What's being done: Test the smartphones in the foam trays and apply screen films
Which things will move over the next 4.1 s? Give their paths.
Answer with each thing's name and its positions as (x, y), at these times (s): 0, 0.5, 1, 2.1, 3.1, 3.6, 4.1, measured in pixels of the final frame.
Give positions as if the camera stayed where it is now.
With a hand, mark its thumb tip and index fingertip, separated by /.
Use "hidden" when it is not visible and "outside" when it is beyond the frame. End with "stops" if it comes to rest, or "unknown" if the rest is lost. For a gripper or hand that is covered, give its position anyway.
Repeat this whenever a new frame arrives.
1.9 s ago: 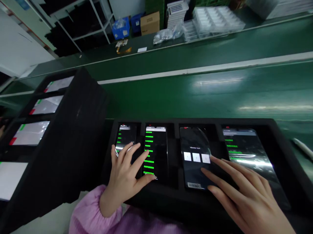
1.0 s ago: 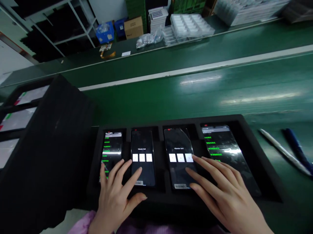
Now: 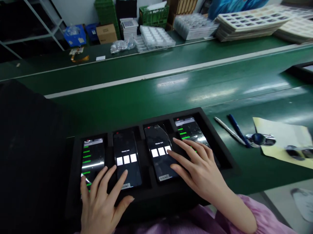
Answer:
left hand: (127, 191)/(125, 172) (126, 190)/(127, 172) (125, 190)/(125, 173) (100, 197)/(94, 179) (130, 187)/(122, 164) (80, 197)/(72, 180) (86, 199)/(82, 181)
right hand: (173, 162)/(169, 153) (221, 167)/(208, 159) (207, 172)/(194, 163) (162, 178)/(157, 170) (180, 173)/(167, 167) unknown

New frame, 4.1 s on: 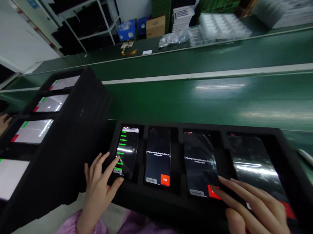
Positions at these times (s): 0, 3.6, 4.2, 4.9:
right hand: (226, 200)/(211, 190) outside/(264, 208) (215, 217)/(202, 193) (234, 197)/(219, 184)

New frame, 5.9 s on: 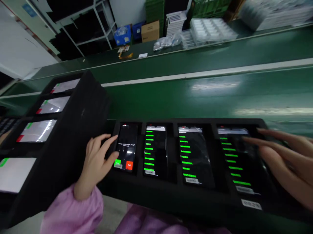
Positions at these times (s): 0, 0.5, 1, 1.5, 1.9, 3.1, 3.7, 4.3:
black foam tray with four phones: (185, 158) (185, 158) (185, 158) (185, 158) (185, 158) (185, 158) (185, 158) (173, 122)
left hand: (116, 150)/(117, 137) (149, 138)/(149, 129) (121, 143)/(120, 132) (122, 143)/(123, 134) (130, 144)/(129, 135) (108, 175)/(103, 149) (131, 176)/(131, 154) (126, 124)/(119, 113)
right hand: (251, 147)/(237, 136) (195, 141)/(190, 130) (239, 149)/(227, 140) (240, 151)/(224, 142) (189, 145)/(185, 138) (312, 196)/(306, 170) (207, 183)/(200, 170) unknown

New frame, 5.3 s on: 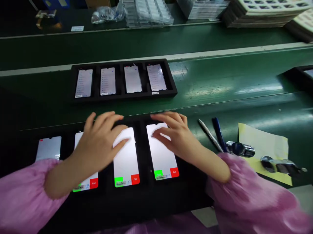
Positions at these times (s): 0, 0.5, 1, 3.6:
clear screen film with barcode label: (163, 153) (159, 156) (153, 160) (131, 138)
clear screen film with barcode label: (126, 159) (126, 159) (126, 159) (120, 141)

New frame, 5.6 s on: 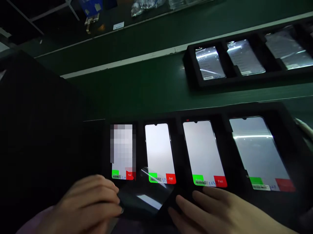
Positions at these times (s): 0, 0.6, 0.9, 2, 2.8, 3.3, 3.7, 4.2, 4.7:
clear screen film with barcode label: (146, 193) (154, 166) (155, 127) (159, 154) stops
clear screen film with barcode label: (123, 151) (123, 151) (123, 151) (97, 184) (117, 141) (119, 118) (114, 130) (123, 151) (123, 151)
left hand: (107, 195)/(120, 202) (113, 131)/(114, 128) (114, 129)/(115, 126) (78, 186)/(82, 187) (106, 128)/(113, 124) (103, 130)/(116, 126) (90, 153)/(100, 148) (98, 190)/(102, 175) (114, 195)/(114, 187)
right hand: (187, 212)/(167, 202) (164, 160)/(161, 165) (162, 120)/(166, 121) unknown

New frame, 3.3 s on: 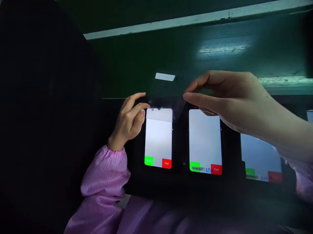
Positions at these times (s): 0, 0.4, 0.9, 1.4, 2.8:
clear screen film with barcode label: (164, 96) (160, 110) (161, 138) stops
left hand: (142, 109)/(150, 107) (126, 137)/(137, 131) (133, 178)/(141, 163) (151, 184)/(163, 178) (188, 160)/(180, 136)
right hand: (182, 95)/(185, 96) (177, 113)/(181, 115) (195, 180)/(178, 166) (299, 210)/(278, 186) outside

